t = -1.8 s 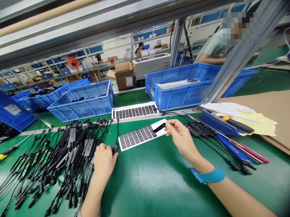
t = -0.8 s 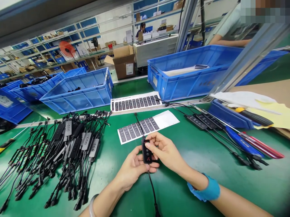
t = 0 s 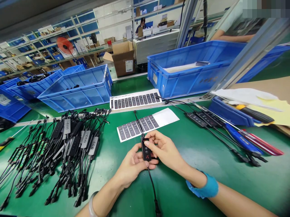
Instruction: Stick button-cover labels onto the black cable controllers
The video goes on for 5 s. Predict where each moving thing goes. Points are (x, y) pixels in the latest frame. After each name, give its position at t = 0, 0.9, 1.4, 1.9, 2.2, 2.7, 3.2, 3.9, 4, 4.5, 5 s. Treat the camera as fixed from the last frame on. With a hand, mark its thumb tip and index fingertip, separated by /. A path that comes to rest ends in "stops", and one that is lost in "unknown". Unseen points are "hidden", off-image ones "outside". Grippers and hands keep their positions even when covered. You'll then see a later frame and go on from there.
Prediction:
black cable controller: (146, 149) (147, 150) (146, 150) (146, 148) (145, 149) hidden hidden (194, 125) stops
black cable controller: hidden hidden hidden hidden hidden hidden hidden (106, 136) (116, 137) (146, 147) (147, 149)
black button-cover label: hidden hidden hidden hidden hidden hidden (163, 114) (155, 127) (153, 131) (149, 146) (148, 149)
left hand: (154, 162)/(149, 146) (155, 159)/(151, 148) (156, 160)/(151, 148) (152, 152)/(154, 153) (150, 148)/(152, 151) (142, 149)/(140, 137) (132, 144)/(132, 134) (112, 135)/(108, 128) (122, 136)/(120, 132) (153, 160)/(147, 140) (155, 162)/(149, 143)
right hand: (145, 141)/(145, 140) (145, 141)/(145, 140) (145, 143)/(146, 133) (146, 137)/(140, 136) (145, 143)/(139, 133) (177, 117)/(173, 110) (169, 112)/(168, 113) (161, 123)/(162, 125) (158, 126)/(159, 128) (148, 138)/(150, 137) (146, 141)/(147, 140)

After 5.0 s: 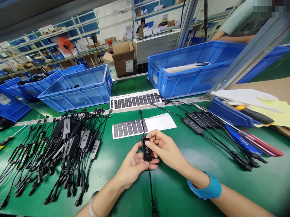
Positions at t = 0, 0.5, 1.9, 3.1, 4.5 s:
black cable controller: (147, 149) (147, 150) (146, 150) (147, 141) (217, 122)
black button-cover label: (147, 149) (147, 150) (146, 150) (147, 141) hidden
left hand: (154, 163)/(148, 144) (154, 162)/(149, 144) (154, 159)/(149, 144) (150, 149)/(152, 147) (103, 139)/(104, 137)
right hand: (145, 141)/(147, 140) (145, 141)/(148, 140) (145, 142)/(146, 138) (150, 135)/(144, 132) (157, 126)/(156, 128)

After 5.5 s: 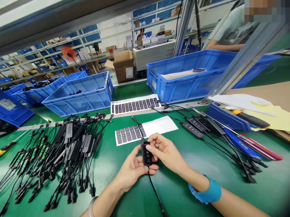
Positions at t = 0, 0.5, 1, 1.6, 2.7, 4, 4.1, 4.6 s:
black cable controller: hidden hidden hidden hidden hidden (86, 143) (88, 142) (129, 142)
black button-cover label: hidden hidden hidden hidden hidden (153, 131) (151, 133) (150, 141)
left hand: (154, 168)/(146, 146) (154, 168)/(147, 146) (154, 165)/(147, 146) (155, 166)/(147, 146) (150, 152)/(153, 152) (91, 143)/(83, 141) (90, 143)/(83, 141) (136, 149)/(132, 138)
right hand: (146, 145)/(149, 144) (145, 146)/(148, 145) (145, 146)/(147, 145) (145, 146)/(148, 142) (145, 146)/(140, 138) (160, 129)/(159, 130) (159, 131)/(158, 130) (154, 136)/(154, 136)

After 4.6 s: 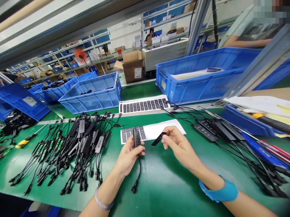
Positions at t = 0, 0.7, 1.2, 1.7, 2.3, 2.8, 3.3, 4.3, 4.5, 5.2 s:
black cable controller: (137, 140) (155, 151) (155, 152) (155, 152) (155, 152) (155, 152) (153, 154) hidden hidden hidden
black cable controller: (99, 144) (99, 144) (99, 144) (99, 144) (99, 144) (99, 144) (99, 144) (99, 144) (99, 144) (114, 135)
black button-cover label: (158, 139) (156, 151) (155, 152) (155, 152) (155, 152) (155, 152) (153, 154) hidden hidden hidden
black button-cover label: (142, 133) (142, 133) (142, 133) (142, 133) (142, 133) (142, 133) (142, 133) (155, 139) (157, 136) (159, 137)
partly used white label sheet: (153, 131) (153, 131) (153, 131) (153, 131) (153, 131) (153, 131) (153, 131) (169, 142) (160, 134) (160, 133)
left hand: (144, 146)/(140, 136) (164, 167)/(156, 145) (163, 166)/(157, 146) (162, 163)/(157, 145) (163, 163)/(157, 146) (165, 163)/(163, 158) (158, 153)/(161, 155) (142, 154)/(148, 141) (129, 143)/(131, 131) (118, 137)/(113, 131)
right hand: (162, 134)/(163, 135) (154, 144)/(155, 142) (154, 145)/(155, 143) (154, 146)/(154, 143) (154, 146)/(153, 141) (150, 152)/(149, 141) (152, 148)/(147, 139) (157, 135)/(155, 135) (163, 132)/(161, 135) (161, 136)/(162, 134)

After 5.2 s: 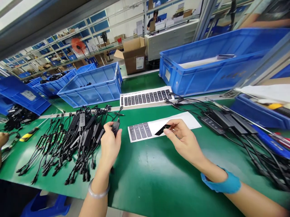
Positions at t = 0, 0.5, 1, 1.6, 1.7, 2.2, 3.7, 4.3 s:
black cable controller: (115, 129) (152, 143) (156, 146) (156, 147) (156, 147) (156, 147) (160, 143) hidden
black button-cover label: (163, 130) (160, 140) (157, 145) (157, 146) (157, 146) (157, 147) (161, 143) hidden
partly used white label sheet: (163, 127) (163, 127) (163, 127) (163, 127) (163, 127) (163, 127) (163, 127) (171, 131)
left hand: (119, 130)/(113, 124) (161, 154)/(156, 136) (165, 161)/(157, 137) (165, 160)/(157, 138) (166, 160)/(157, 138) (165, 159)/(157, 137) (163, 150)/(161, 144) (147, 148)/(154, 139)
right hand: (165, 129)/(166, 127) (160, 133)/(161, 132) (155, 141)/(154, 138) (155, 141)/(154, 138) (155, 141)/(154, 138) (156, 142)/(153, 138) (164, 131)/(156, 123) (160, 128)/(155, 121)

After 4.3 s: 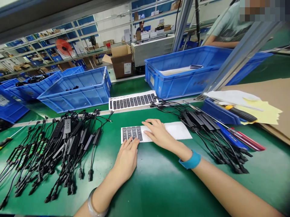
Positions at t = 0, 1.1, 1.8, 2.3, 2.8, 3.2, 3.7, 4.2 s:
black cable controller: (97, 137) (118, 131) (143, 145) (143, 145) (143, 145) (143, 145) (143, 145) (144, 149)
black button-cover label: (140, 133) (152, 127) (143, 145) (143, 145) (144, 145) (144, 145) (143, 145) (144, 148)
partly used white label sheet: (156, 132) (149, 128) stops
left hand: (135, 150)/(141, 140) (123, 135)/(121, 131) (150, 156)/(144, 143) (150, 156)/(144, 143) (150, 156)/(144, 143) (150, 154)/(145, 143) (150, 153)/(144, 144) (151, 152)/(151, 151)
right hand: (147, 130)/(142, 123) (156, 126)/(155, 122) (142, 141)/(139, 136) (143, 141)/(139, 136) (143, 140)/(139, 136) (143, 141)/(139, 136) (143, 140)/(143, 126) (141, 138)/(142, 140)

